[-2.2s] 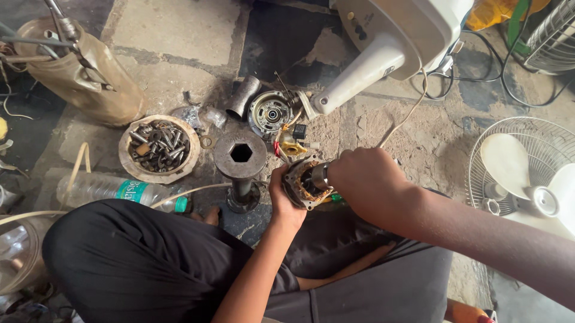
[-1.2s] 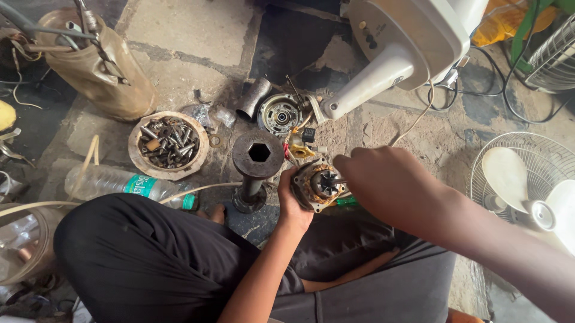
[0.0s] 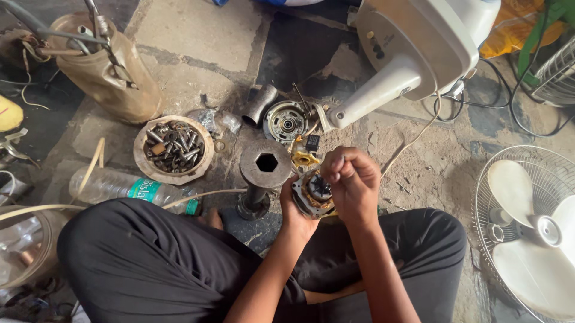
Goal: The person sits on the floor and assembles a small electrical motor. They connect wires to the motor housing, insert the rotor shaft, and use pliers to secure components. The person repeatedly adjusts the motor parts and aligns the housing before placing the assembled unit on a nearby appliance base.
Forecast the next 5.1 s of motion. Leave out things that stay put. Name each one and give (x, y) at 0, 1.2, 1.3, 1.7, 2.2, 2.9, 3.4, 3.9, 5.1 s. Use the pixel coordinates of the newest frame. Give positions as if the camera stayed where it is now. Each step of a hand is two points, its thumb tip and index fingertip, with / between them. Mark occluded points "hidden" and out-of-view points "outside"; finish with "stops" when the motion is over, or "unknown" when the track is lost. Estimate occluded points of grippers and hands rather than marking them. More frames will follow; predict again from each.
fan motor stator with copper windings: (314, 193) (316, 192) (316, 190) (319, 190) (319, 190) (319, 191) (321, 190) (322, 190) (334, 187)
rotor with steel shaft: (323, 183) (326, 184) (327, 180) (326, 183) (327, 180) (328, 179) (333, 178) (336, 181) (358, 183)
left hand: (291, 176)/(311, 170) (292, 178)/(309, 173) (290, 177)/(305, 171) (291, 176)/(310, 169) (292, 175)/(311, 167) (293, 176)/(313, 171) (294, 176)/(313, 172) (293, 175)/(312, 171) (290, 175)/(300, 180)
right hand: (349, 162)/(338, 166) (339, 168)/(339, 159) (341, 169)/(339, 158) (336, 168)/(351, 163) (340, 169)/(345, 168) (339, 173)/(343, 168) (345, 172)/(343, 166) (321, 208)/(337, 164) (360, 178)/(347, 175)

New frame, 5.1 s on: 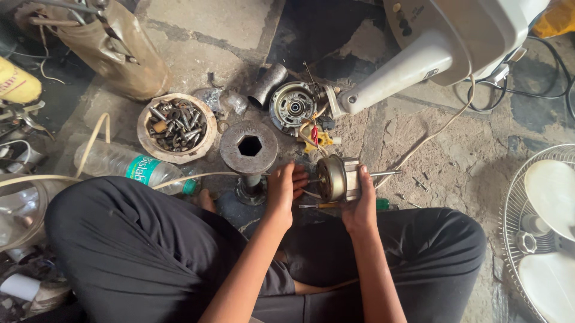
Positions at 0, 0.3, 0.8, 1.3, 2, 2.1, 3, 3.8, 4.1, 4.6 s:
fan motor stator with copper windings: (339, 179) (338, 180) (317, 182) (314, 179) (317, 180) (316, 179) (320, 184) (321, 186) stops
rotor with steel shaft: (365, 176) (367, 175) (334, 176) (321, 170) (328, 179) (326, 177) (341, 175) stops
left hand: (291, 163)/(303, 168) (288, 162)/(301, 167) (287, 162)/(316, 160) (286, 162)/(321, 157) (288, 162)/(320, 157) (289, 162)/(321, 157) (297, 165)/(320, 166) (295, 166)/(321, 168) (296, 167)/(323, 171) (297, 168)/(325, 172)
right hand: (367, 171)/(353, 166) (363, 171)/(351, 164) (330, 190)/(340, 155) (355, 190)/(365, 152) (345, 191)/(358, 154) (344, 192)/(357, 154) (365, 166)/(368, 163) (355, 175)/(354, 162) (347, 171)/(359, 168) (348, 173)/(363, 172)

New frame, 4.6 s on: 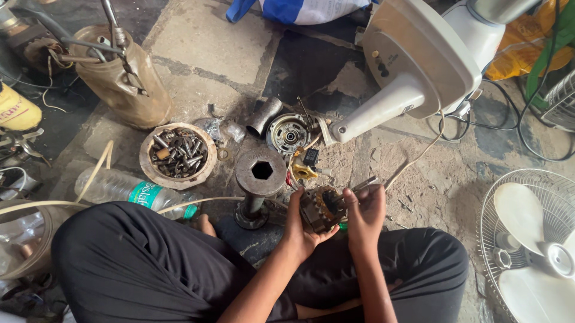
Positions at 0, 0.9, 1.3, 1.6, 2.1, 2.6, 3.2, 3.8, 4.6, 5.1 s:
fan motor stator with copper windings: (322, 209) (325, 211) (337, 216) (358, 215) (377, 227) (380, 227) (419, 233) (444, 189) (457, 175) (447, 186)
rotor with steel shaft: (340, 198) (344, 203) (355, 211) (390, 207) (409, 213) (410, 223) (460, 220) (479, 156) (485, 116) (472, 147)
white table fan base with neck: (415, 76) (415, 76) (415, 76) (415, 76) (414, 76) (443, 73) (343, 142) (328, 142) stops
round metal motor end cover: (290, 135) (290, 135) (290, 135) (290, 135) (286, 139) (352, 83) outside outside outside (409, 5)
wired oscillation gearbox and capacitor: (304, 167) (304, 167) (304, 167) (311, 169) (311, 173) (317, 180) (342, 205) (354, 170) (363, 184) (369, 192)
left hand: (298, 190)/(322, 194) (301, 193)/(327, 198) (312, 194)/(337, 200) (368, 223)/(352, 196) (284, 142)/(259, 147) (339, 82)/(322, 65) outside (414, 94)/(387, 100) (506, 133)/(467, 141) (480, 43)/(471, 28)
right hand: (345, 193)/(359, 192) (331, 220)/(352, 186) (317, 242)/(357, 196) (366, 225)/(368, 204) (385, 235)/(388, 212) (384, 239)/(391, 216) (423, 251)/(438, 208) (453, 202)/(457, 158) (487, 164)/(475, 142) (500, 190)/(479, 160)

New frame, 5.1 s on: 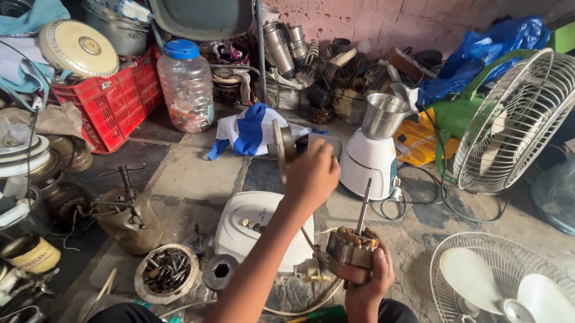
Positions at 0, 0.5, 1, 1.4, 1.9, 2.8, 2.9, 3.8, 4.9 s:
fan motor stator with copper windings: (352, 255) (341, 232) (336, 214) (347, 218) (347, 216) (345, 222) (345, 224) (337, 206) (329, 196)
rotor with steel shaft: (360, 223) (321, 204) (318, 186) (334, 187) (332, 184) (327, 195) (328, 193) (313, 183) (304, 175)
round metal motor end cover: (285, 151) (292, 146) (291, 150) (288, 150) (288, 150) (293, 166) (294, 165) (287, 155) (286, 156)
wired oscillation gearbox and capacitor: (311, 269) (313, 267) (301, 262) (324, 261) (311, 259) (318, 260) (316, 254) (316, 257) (317, 241)
left hand: (335, 161)/(328, 154) (287, 131)/(291, 134) (278, 136)/(268, 136) (328, 180)/(329, 158) (294, 199)/(301, 195) (266, 142)/(267, 159) (264, 140)/(266, 157) (280, 139)/(291, 141) (275, 129)/(287, 147)
right hand: (382, 251)/(371, 231) (332, 224)/(347, 208) (331, 204)/(348, 190) (347, 205)/(365, 195) (347, 204)/(361, 194) (340, 214)/(356, 201) (342, 214)/(357, 201) (326, 202)/(343, 187) (317, 199)/(327, 159)

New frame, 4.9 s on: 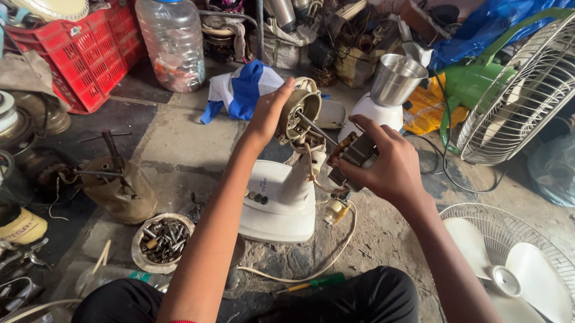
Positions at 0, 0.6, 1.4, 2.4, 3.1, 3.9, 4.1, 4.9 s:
fan motor stator with copper windings: (354, 161) (351, 140) (335, 135) (328, 134) (327, 115) (320, 112) (320, 110) (323, 103)
rotor with steel shaft: (325, 136) (321, 120) hidden hidden hidden hidden hidden hidden
white table fan base with neck: (274, 201) (272, 197) (268, 202) (265, 196) (271, 192) (261, 188) (262, 187) (270, 187)
round metal motor end cover: (299, 114) (301, 107) (303, 106) (301, 99) (304, 102) (300, 102) (299, 102) (302, 88)
wired oscillation gearbox and capacitor: (336, 209) (349, 202) (303, 209) (308, 199) (330, 174) (319, 168) (318, 170) (325, 159)
left hand: (289, 82)/(300, 103) (290, 80)/(299, 98) (321, 128)/(301, 90) (323, 125)/(306, 102) (294, 92)/(299, 101) (295, 85)/(298, 102) (297, 85)/(296, 102) (319, 113)/(302, 67)
right hand: (340, 164)/(354, 118) (333, 139)/(361, 91) (341, 101)/(324, 117) (321, 158)/(348, 108) (322, 125)/(333, 98) (308, 128)/(326, 84) (311, 126)/(325, 87) (324, 122)/(336, 86)

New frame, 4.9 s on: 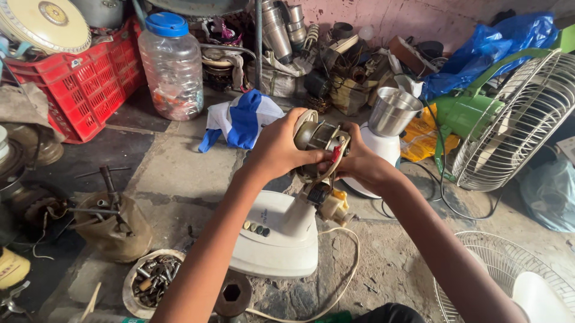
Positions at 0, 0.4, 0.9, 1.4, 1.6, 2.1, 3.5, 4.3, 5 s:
fan motor stator with copper windings: (328, 146) (322, 149) (323, 152) (324, 156) (327, 158) (325, 160) (326, 146) (324, 152) (324, 154)
rotor with steel shaft: hidden hidden hidden (280, 134) (279, 136) (281, 135) (282, 161) (276, 168) (280, 168)
white table fan base with neck: (274, 233) (273, 239) (272, 236) (261, 234) (264, 235) (261, 236) (258, 243) stops
round metal motor end cover: (307, 133) (306, 134) (308, 138) (307, 141) (310, 142) (307, 145) (306, 147) (303, 157) (304, 160)
wired oscillation gearbox and capacitor: (330, 203) (310, 203) (311, 210) (341, 207) (342, 222) (341, 219) hidden (333, 210) (331, 212)
left hand: (325, 158)/(306, 112) (322, 153)/(306, 111) (328, 164)/(309, 113) (339, 182)/(284, 140) (341, 182)/(286, 144) (346, 179)/(277, 152) (343, 194)/(313, 173) (261, 159)/(262, 154) (260, 173)/(262, 168)
right hand: (328, 164)/(338, 127) (347, 121)/(324, 113) (343, 129)/(322, 117) (347, 131)/(324, 113) (354, 122)/(331, 118) (352, 123)/(329, 120) (297, 152)/(339, 117) (303, 156)/(331, 120) (305, 158)/(332, 122)

